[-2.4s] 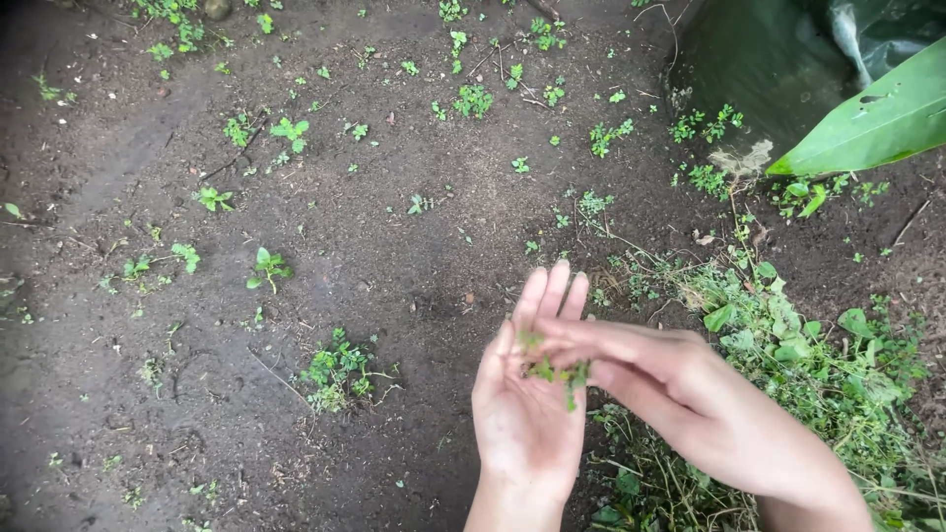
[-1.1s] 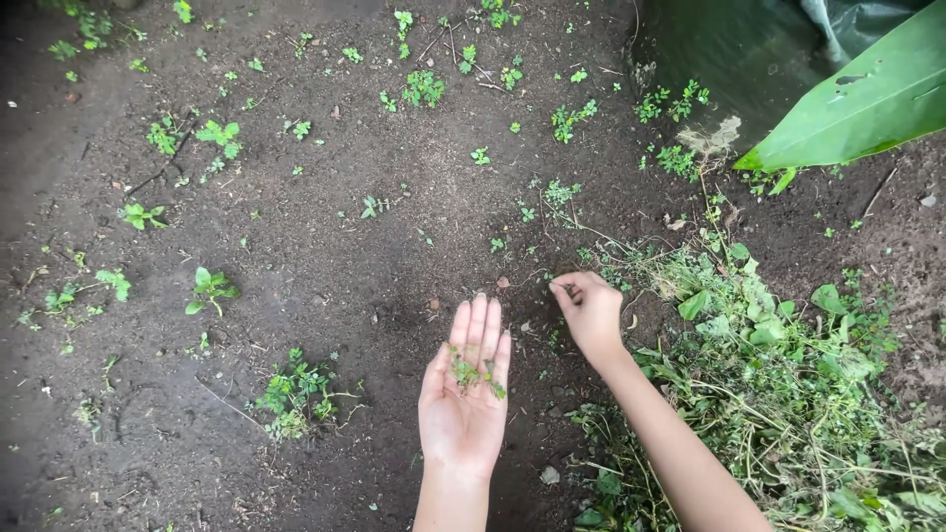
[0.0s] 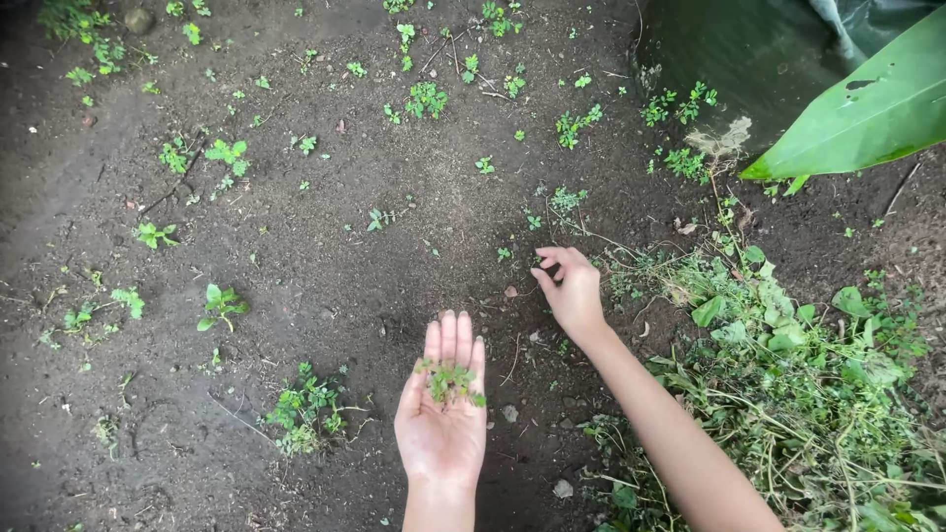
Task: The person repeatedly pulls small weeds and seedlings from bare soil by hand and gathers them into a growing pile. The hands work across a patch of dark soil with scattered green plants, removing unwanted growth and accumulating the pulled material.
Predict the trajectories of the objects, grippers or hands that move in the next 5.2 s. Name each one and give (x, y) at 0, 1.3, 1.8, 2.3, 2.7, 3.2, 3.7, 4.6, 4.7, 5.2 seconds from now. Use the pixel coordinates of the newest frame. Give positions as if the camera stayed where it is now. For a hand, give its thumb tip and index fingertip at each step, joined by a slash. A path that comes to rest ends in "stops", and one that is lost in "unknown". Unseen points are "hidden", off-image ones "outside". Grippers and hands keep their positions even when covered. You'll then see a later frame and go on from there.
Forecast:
handful of tiny weed sprigs: (449, 381) (436, 390) (437, 392) (435, 392) (435, 392) (433, 387) (425, 388) (326, 386) (317, 392) hidden
left hand: (423, 367)/(434, 321) (411, 373)/(423, 331) (412, 375)/(425, 334) (412, 375)/(424, 333) (409, 375)/(424, 333) (407, 371)/(421, 329) (401, 373)/(415, 331) (283, 377)/(306, 310) (275, 393)/(284, 332) (51, 473)/(156, 377)
right hand: (535, 272)/(537, 252) (497, 267)/(493, 248) (496, 268)/(494, 248) (484, 270)/(480, 252) (505, 239)/(504, 240) (525, 232)/(529, 221) (537, 223)/(535, 224) (287, 467)/(258, 429) (257, 460)/(230, 430) (380, 357)/(362, 340)

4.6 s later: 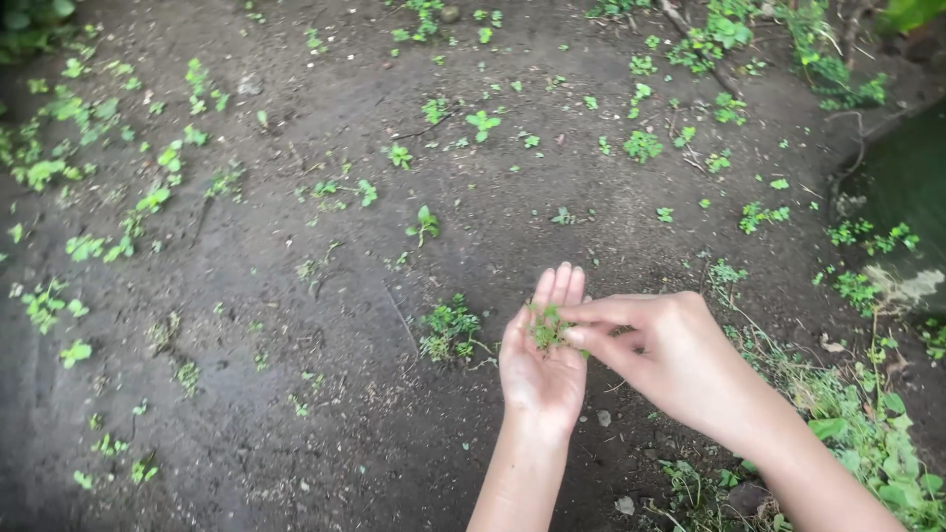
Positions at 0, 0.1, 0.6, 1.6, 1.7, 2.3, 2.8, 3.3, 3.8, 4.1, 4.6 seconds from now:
handful of tiny weed sprigs: (548, 328) (529, 334) hidden hidden hidden hidden hidden hidden hidden hidden hidden
broad-leaved seedling bunch: (424, 223) (424, 223) (424, 223) (424, 223) (424, 223) (424, 223) (424, 223) (438, 213) (445, 229) (440, 224) (354, 242)
left hand: (529, 306)/(550, 271) (502, 320)/(521, 282) (343, 310)/(395, 284) (357, 209)/(350, 211) (365, 243)/(361, 248) (402, 330)/(407, 317) (388, 301)/(394, 294) (388, 316)/(395, 305) (383, 321)/(391, 309) (355, 324)/(353, 313) (312, 342)/(303, 330)
right hand: (572, 345)/(553, 317) (570, 328)/(549, 306) (633, 310)/(609, 299) (579, 265)/(576, 265) (558, 285)/(555, 286) (476, 314)/(472, 311) (443, 276)/(443, 270) (462, 266)/(465, 265) (455, 270)/(463, 271) (459, 270)/(463, 272) (380, 298)/(385, 295)

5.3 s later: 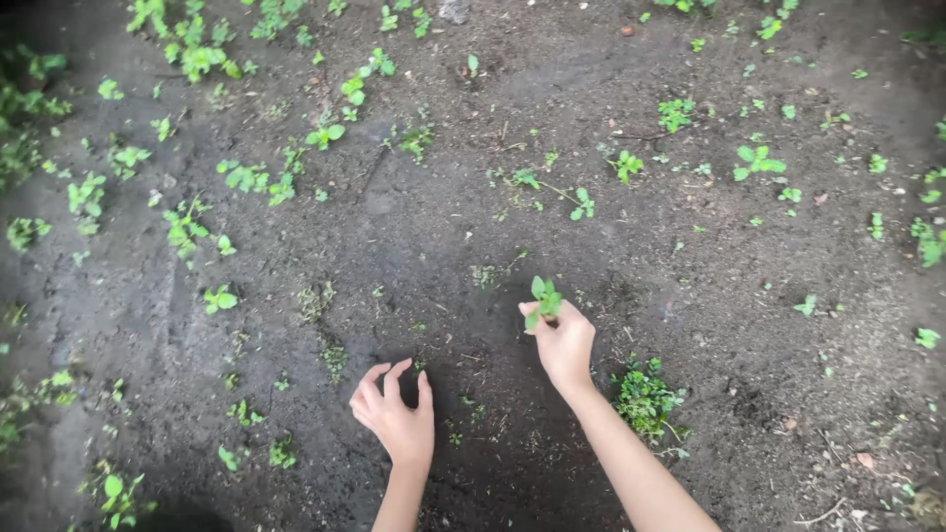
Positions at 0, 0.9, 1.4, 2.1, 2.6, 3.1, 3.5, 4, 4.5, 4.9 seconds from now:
broad-leaved seedling bunch: (542, 300) (885, 358) (863, 340) (877, 233) (722, 182) (845, 180) (772, 203) (760, 186) (752, 188) (770, 211)
left hand: (420, 376)/(410, 365) (565, 370)/(559, 352) (570, 361)/(559, 347) (579, 372)/(563, 347) (582, 384)/(565, 359) (578, 387)/(561, 362) (582, 388)/(566, 363) (584, 388)/(568, 364) (586, 390)/(570, 368) (582, 382)/(566, 363)
right hand: (527, 309)/(527, 311) (793, 356)/(803, 376) (780, 334)/(792, 336) (745, 258)/(750, 254) (662, 213)/(679, 229) (766, 221)/(776, 213) (737, 239)/(738, 240) (699, 222)/(713, 208) (714, 221)/(718, 215) (700, 249)/(704, 239)

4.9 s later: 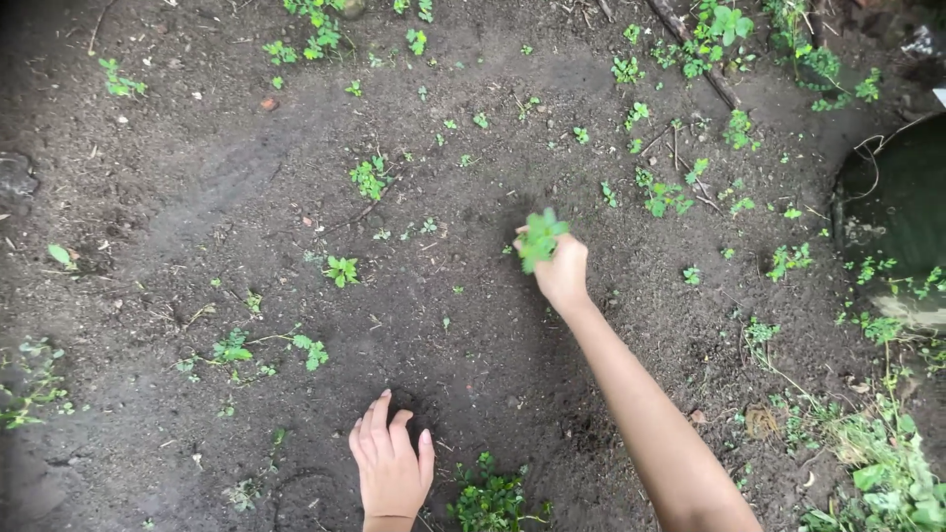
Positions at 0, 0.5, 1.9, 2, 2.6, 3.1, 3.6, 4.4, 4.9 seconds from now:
broad-leaved seedling bunch: (540, 238) (518, 244) (380, 259) (373, 257) (377, 257) (402, 244) (321, 307) (465, 287) (509, 467)
left hand: (426, 432)/(407, 414) (427, 426)/(410, 409) (428, 424)/(414, 406) (428, 424)/(413, 406) (429, 422)/(414, 402) (423, 412)/(405, 392) (425, 411)/(409, 391) (427, 409)/(411, 390) (431, 398)/(418, 388)
right hand: (518, 243)/(520, 232) (526, 251)/(527, 255) (354, 270)/(359, 247) (338, 273)/(346, 243) (375, 249)/(382, 253) (361, 242)/(364, 239) (288, 326)/(288, 306) (420, 289)/(425, 284) (525, 490)/(502, 469)

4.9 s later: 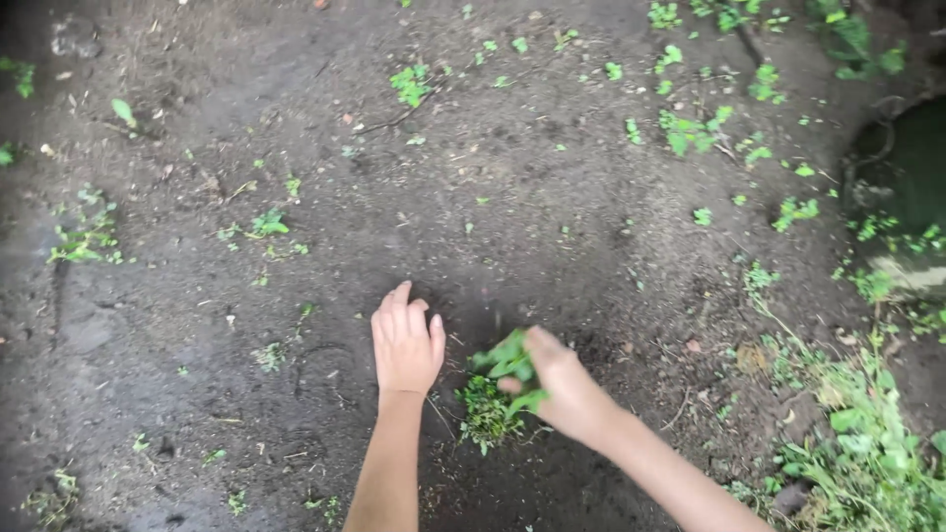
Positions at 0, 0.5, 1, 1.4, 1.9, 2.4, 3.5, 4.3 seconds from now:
left hand: (436, 316)/(424, 308) (462, 270)/(487, 258) (771, 182)/(789, 184) (623, 261)/(612, 242) (518, 245)/(487, 238) (576, 303)/(579, 275) outside (193, 230)/(170, 221)
right hand: (526, 384)/(504, 364) (626, 412)/(607, 371) (749, 446)/(781, 343) (930, 385)/(919, 380) (844, 346)/(850, 375) (747, 317)/(769, 279) (691, 244)/(684, 233) (576, 280)/(572, 268)

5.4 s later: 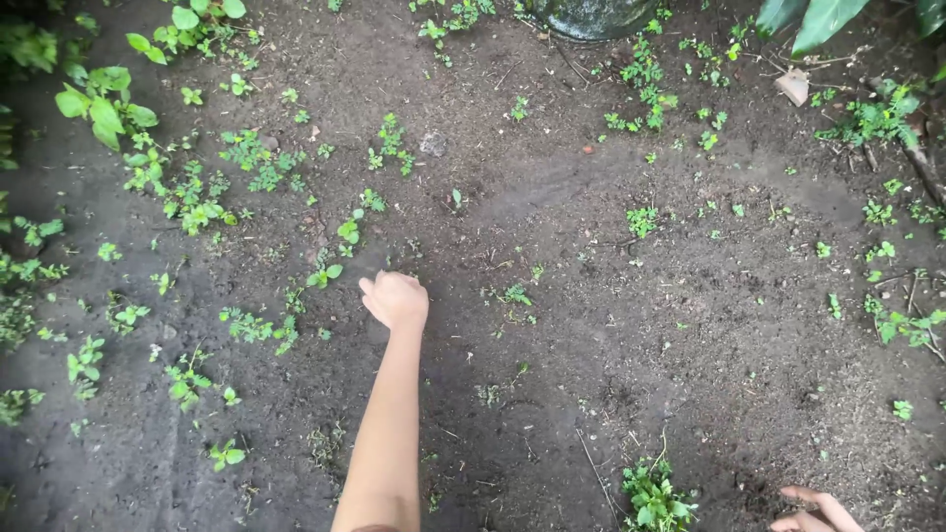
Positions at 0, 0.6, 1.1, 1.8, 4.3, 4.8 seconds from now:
small clump of green weeds: (655, 497) (655, 497) outside (684, 458) (745, 369) (745, 369)
small bright green seedling: (226, 455) hidden hidden hidden (368, 329) (648, 354)
left hand: (408, 280)/(402, 287) (585, 406)/(581, 414) outside/(678, 448) (639, 463)/(647, 429) (376, 336)/(366, 341) (604, 377)/(609, 361)
right hand: (787, 523)/(774, 505) (737, 518)/(720, 508) outside/(728, 515) (638, 469)/(654, 432) (785, 374)/(776, 365) (641, 389)/(640, 358)

